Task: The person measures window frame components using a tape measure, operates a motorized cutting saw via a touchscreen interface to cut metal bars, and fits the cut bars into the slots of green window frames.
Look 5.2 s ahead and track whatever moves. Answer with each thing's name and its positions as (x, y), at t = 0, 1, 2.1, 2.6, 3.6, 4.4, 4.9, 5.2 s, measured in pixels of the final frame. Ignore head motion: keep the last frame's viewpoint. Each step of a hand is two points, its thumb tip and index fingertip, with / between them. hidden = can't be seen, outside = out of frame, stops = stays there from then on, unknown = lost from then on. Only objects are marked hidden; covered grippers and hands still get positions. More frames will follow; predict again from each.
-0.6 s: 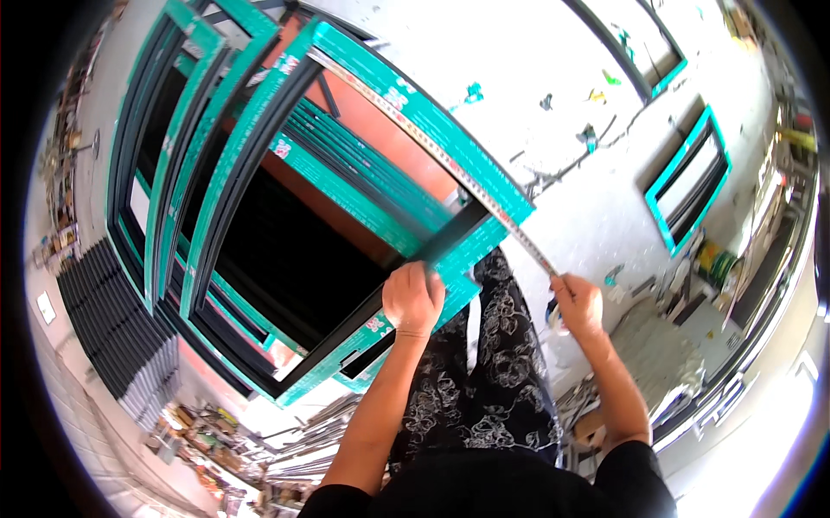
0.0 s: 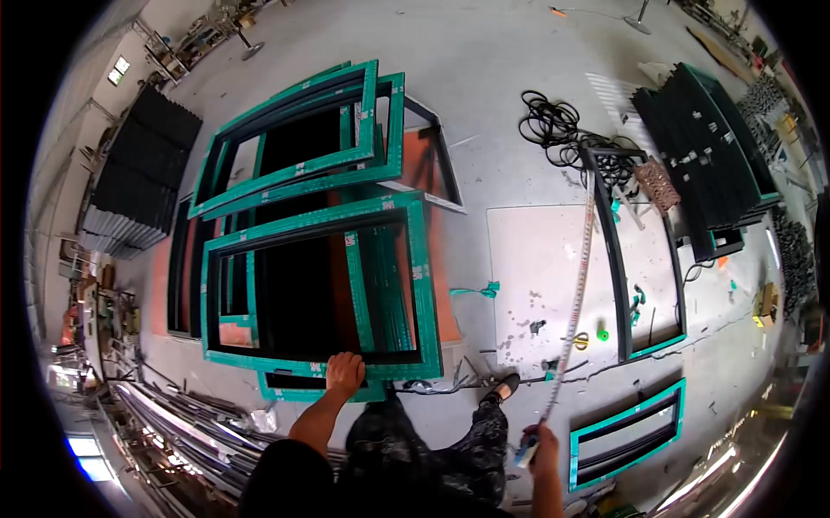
tape measure: (529, 445) (570, 151) (381, 38) (375, 49) (372, 53) stops
left hand: (362, 364)/(359, 363) (345, 281)/(341, 286) (354, 104)/(360, 109) (353, 119)/(359, 123) (352, 123)/(358, 126) stops
right hand: (544, 424)/(527, 433) (556, 127)/(554, 148) (375, 47)/(380, 44) (372, 57)/(374, 52) (372, 60)/(371, 54) stops

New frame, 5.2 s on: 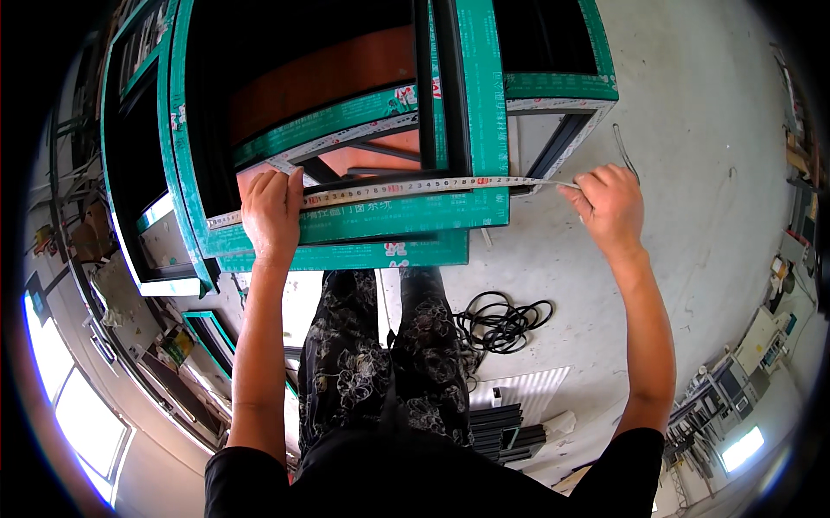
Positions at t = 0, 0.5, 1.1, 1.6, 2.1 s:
tape measure: (586, 198) (575, 275) (547, 254) (536, 254) (535, 237)
left hand: (300, 172)/(287, 195) (346, 249)/(328, 268) (327, 229)/(320, 223) (321, 229)/(311, 219) (303, 227)/(293, 219)
right hand: (564, 189)/(586, 191) (561, 271)/(575, 268) (534, 251)/(551, 253) (525, 248)/(540, 249) (519, 231)/(535, 232)

